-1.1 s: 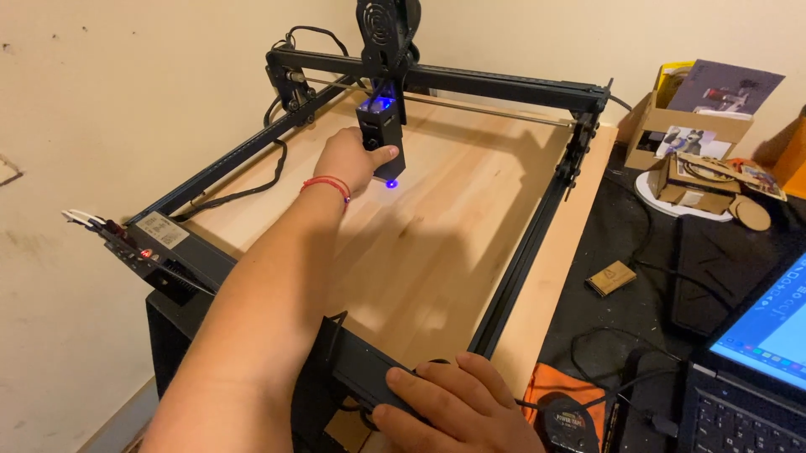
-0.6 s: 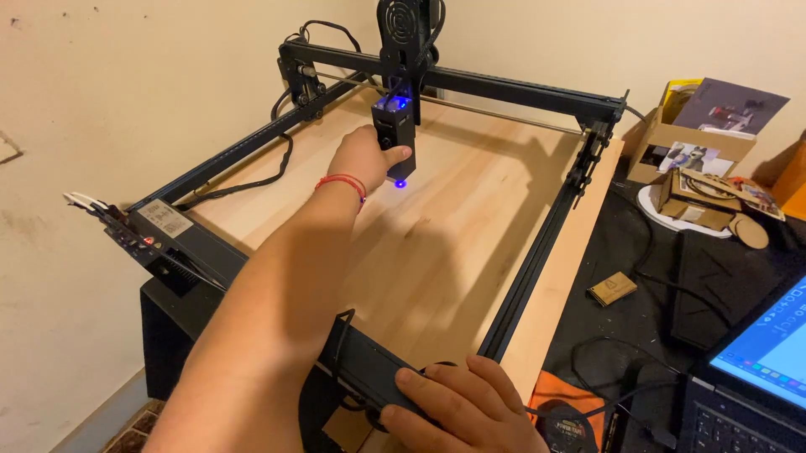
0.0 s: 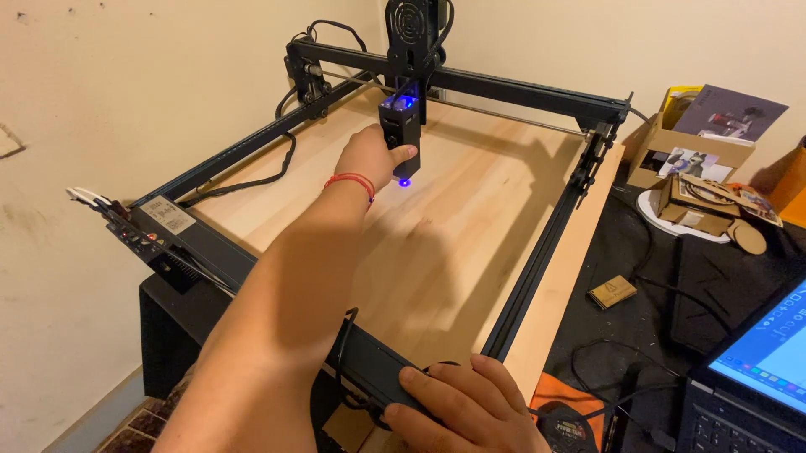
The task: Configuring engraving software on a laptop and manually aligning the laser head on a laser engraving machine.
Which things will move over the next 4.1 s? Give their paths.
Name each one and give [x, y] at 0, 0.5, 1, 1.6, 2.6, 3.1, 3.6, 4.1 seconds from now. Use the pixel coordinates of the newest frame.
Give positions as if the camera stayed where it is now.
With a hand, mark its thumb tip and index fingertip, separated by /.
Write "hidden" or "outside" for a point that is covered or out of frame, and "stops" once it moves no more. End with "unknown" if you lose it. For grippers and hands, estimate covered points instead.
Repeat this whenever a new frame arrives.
left hand: [410, 149]/[394, 147] [406, 148]/[393, 146] [406, 147]/[390, 147] [409, 148]/[394, 149] [411, 149]/[393, 149] [394, 177]/[379, 159] [366, 202]/[390, 185] [359, 195]/[365, 200]

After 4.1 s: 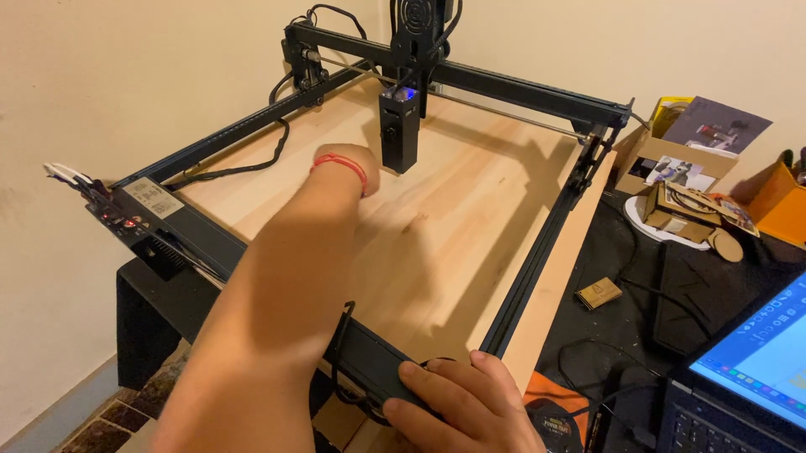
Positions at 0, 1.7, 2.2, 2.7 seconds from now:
left hand: [355, 186]/[360, 191] outside unknown
right hand: [401, 431]/[387, 398] outside outside outside

